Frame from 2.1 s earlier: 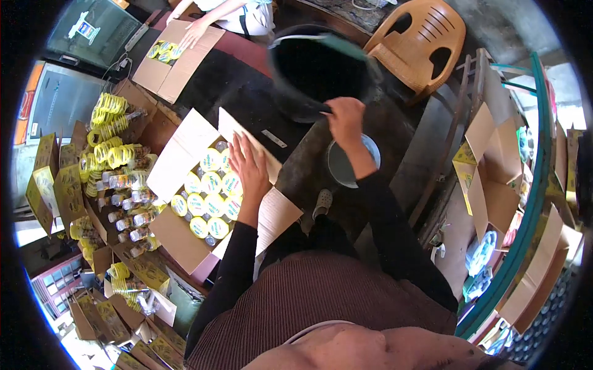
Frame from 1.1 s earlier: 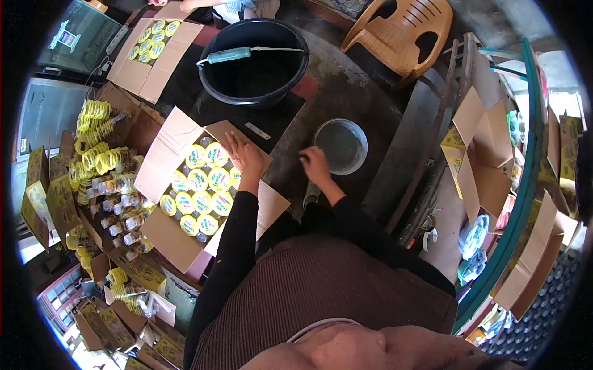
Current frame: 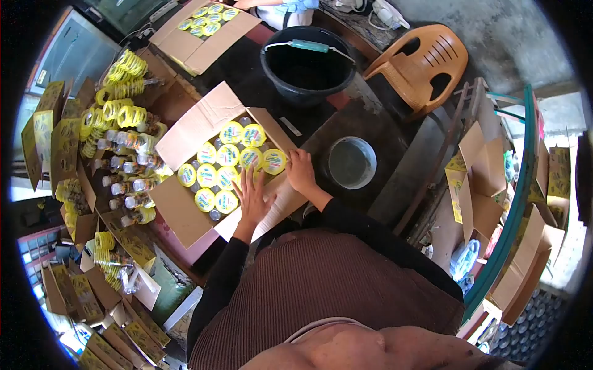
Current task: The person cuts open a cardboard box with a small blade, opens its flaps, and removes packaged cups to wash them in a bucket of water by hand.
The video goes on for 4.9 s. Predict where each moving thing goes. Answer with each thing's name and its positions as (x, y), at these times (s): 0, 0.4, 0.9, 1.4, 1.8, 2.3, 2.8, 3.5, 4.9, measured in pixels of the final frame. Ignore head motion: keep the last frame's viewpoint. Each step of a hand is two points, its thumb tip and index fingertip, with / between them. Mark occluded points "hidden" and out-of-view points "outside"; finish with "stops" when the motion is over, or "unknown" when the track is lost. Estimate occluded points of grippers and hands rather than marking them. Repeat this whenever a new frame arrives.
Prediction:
black bucket with teal handle grip: (308, 65) (308, 65) (308, 65) (308, 65) (308, 65) (308, 65) (308, 61) (302, 60) (267, 73)
left hand: (275, 190)/(262, 168) (269, 200)/(259, 178) (267, 188)/(260, 165) (254, 205)/(229, 176) unknown
right hand: (289, 159)/(292, 147) (288, 158)/(288, 149) (285, 140)/(285, 133) (284, 139)/(284, 132) (284, 139)/(284, 134) (301, 120)/(307, 109) (305, 96)/(305, 83) (300, 94)/(300, 87) (309, 89)/(314, 82)

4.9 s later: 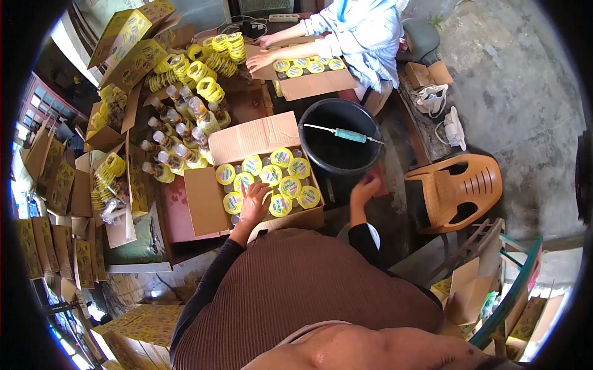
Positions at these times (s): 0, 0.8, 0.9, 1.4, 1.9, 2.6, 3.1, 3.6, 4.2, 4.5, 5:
black bucket with teal handle grip: (340, 137) (346, 142) (348, 141) (349, 125) (341, 133) stops
left hand: (270, 194)/(270, 188) (304, 170)/(299, 159) (314, 159)/(301, 147) (315, 143)/(306, 142) (314, 152)/(303, 147) (318, 144)/(308, 143) (284, 165)/(279, 160) (290, 198)/(287, 189) (288, 201)/(286, 191) (292, 199)/(289, 187) (301, 201)/(317, 185)
right hand: (364, 170)/(371, 167) (352, 168)/(353, 156) (353, 161)/(354, 151) (353, 135)/(357, 141) (379, 100)/(373, 106) (370, 97)/(370, 107) (379, 166)/(380, 167) (333, 196)/(340, 192) (335, 195)/(339, 195) (334, 196)/(339, 192) (341, 200)/(342, 197)

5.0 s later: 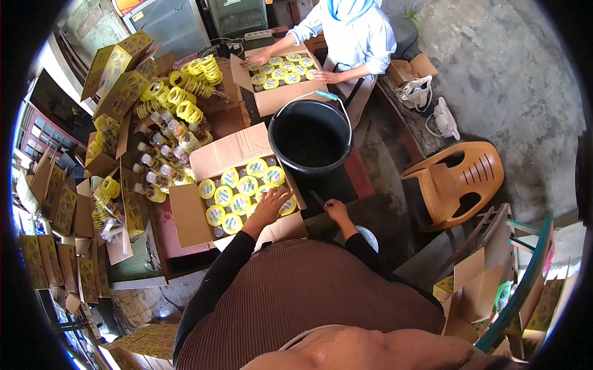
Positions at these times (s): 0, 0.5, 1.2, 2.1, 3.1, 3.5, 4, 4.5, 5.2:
small metal blade: (318, 199) (319, 196) (311, 189) (323, 153) (321, 152) (325, 154) (323, 150) (349, 149) (378, 148)
plastic cup with yellow lid: (287, 203) (277, 187) (261, 180) (313, 149) (314, 151) (315, 151) (314, 153) (314, 153) (309, 141)
left hand: (277, 208)/(291, 191) (282, 198)/(273, 175) (270, 185)/(254, 168) (323, 157)/(307, 136) (321, 161)/(307, 139) (323, 161)/(307, 138) (321, 163)/(307, 140) (321, 163)/(307, 140) (322, 144)/(304, 129)
right hand: (324, 205)/(325, 202) (328, 200)/(330, 199) (322, 196)/(320, 193) (329, 153)/(330, 147) (328, 152)/(328, 150) (338, 152)/(336, 151) (334, 148)/(330, 146) (328, 146)/(327, 145) (386, 154)/(387, 151)

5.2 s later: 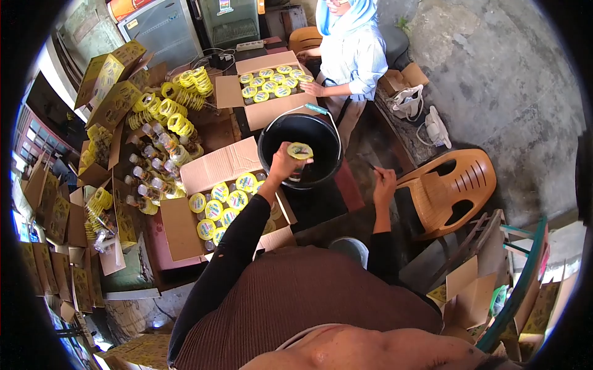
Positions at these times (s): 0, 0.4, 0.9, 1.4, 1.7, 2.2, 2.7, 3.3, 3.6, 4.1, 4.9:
small metal blade: (367, 163) (360, 188) (345, 193) (332, 197) (331, 199) (305, 204) (278, 219) (270, 224) (270, 223) (267, 223) (263, 227)
plastic cup with yellow lid: (298, 156) (293, 156) (290, 169) (289, 165) (289, 157) (287, 157) (286, 166) (288, 170) (287, 167) (280, 159) (277, 165)
left hand: (311, 159)/(293, 144) (305, 165)/(287, 150) (285, 177)/(283, 158) (280, 171)/(278, 156) (280, 173)/(281, 156) (276, 178)/(283, 160) (274, 184)/(279, 161) (276, 189)/(283, 166) (279, 180)/(273, 159) (269, 168)/(262, 164) (269, 173)/(263, 164)
right hand: (375, 168)/(376, 165) (366, 191)/(367, 189) (354, 197)/(354, 194) (343, 202)/(344, 199) (340, 202)/(341, 200) (316, 206)/(316, 201) (289, 217)/(287, 214) (282, 225)/(280, 221) (284, 223)/(281, 219) (279, 224)/(277, 221) (269, 232)/(270, 230)

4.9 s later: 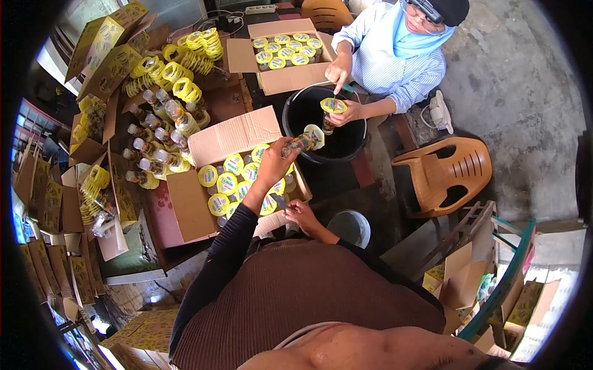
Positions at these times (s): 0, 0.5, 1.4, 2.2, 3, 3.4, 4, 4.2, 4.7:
plastic cup with yellow lid: (307, 141) (304, 139) (308, 137) (308, 136) (311, 140) (308, 141) (305, 140) (301, 134) (252, 105)
left hand: (298, 148)/(291, 138) (298, 148)/(292, 135) (299, 143)/(303, 129) (300, 146)/(307, 131) (290, 151)/(299, 137) (288, 156)/(296, 141) (289, 158)/(295, 142) (287, 155)/(291, 138) (247, 121)/(234, 109)
right hand: (287, 207)/(287, 205) (292, 197)/(292, 195) (289, 189)/(291, 186) (287, 187)/(289, 184) (288, 186)/(288, 183) stops

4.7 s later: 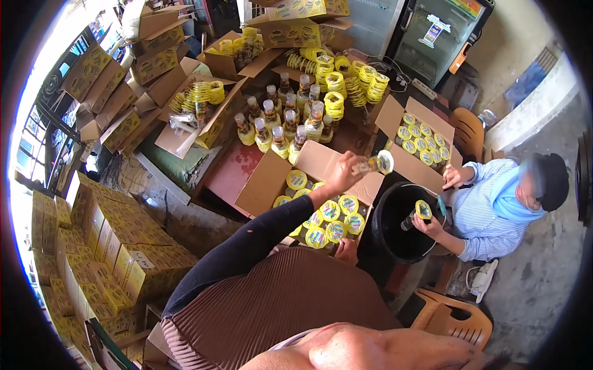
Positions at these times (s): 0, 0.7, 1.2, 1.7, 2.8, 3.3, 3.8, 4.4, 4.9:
small metal blade: hidden hidden (343, 236) (344, 235) (357, 237) (370, 255) (389, 254) (404, 246) (397, 239)
plastic cup with yellow lid: (374, 164) (298, 142) stops
plastic cup with yellow lid: (330, 210) (330, 210) (330, 210) (330, 210) (331, 201) (351, 205) (382, 207) (393, 232) (391, 231)
left hand: (365, 173)/(364, 156) (309, 226)/(315, 211) (313, 238)/(318, 219) (316, 225)/(317, 206) (336, 209)/(337, 190) (348, 216)/(363, 195) (386, 222)/(390, 194) (392, 241)/(405, 220) (388, 242)/(404, 217)
right hand: (341, 239)/(344, 236) (346, 239)/(349, 238) (403, 225)/(402, 222) (410, 227)/(407, 226) (356, 244)/(357, 243) (369, 264)/(370, 264) (387, 266)/(390, 266) (405, 254)/(409, 250) (401, 247)/(403, 243)

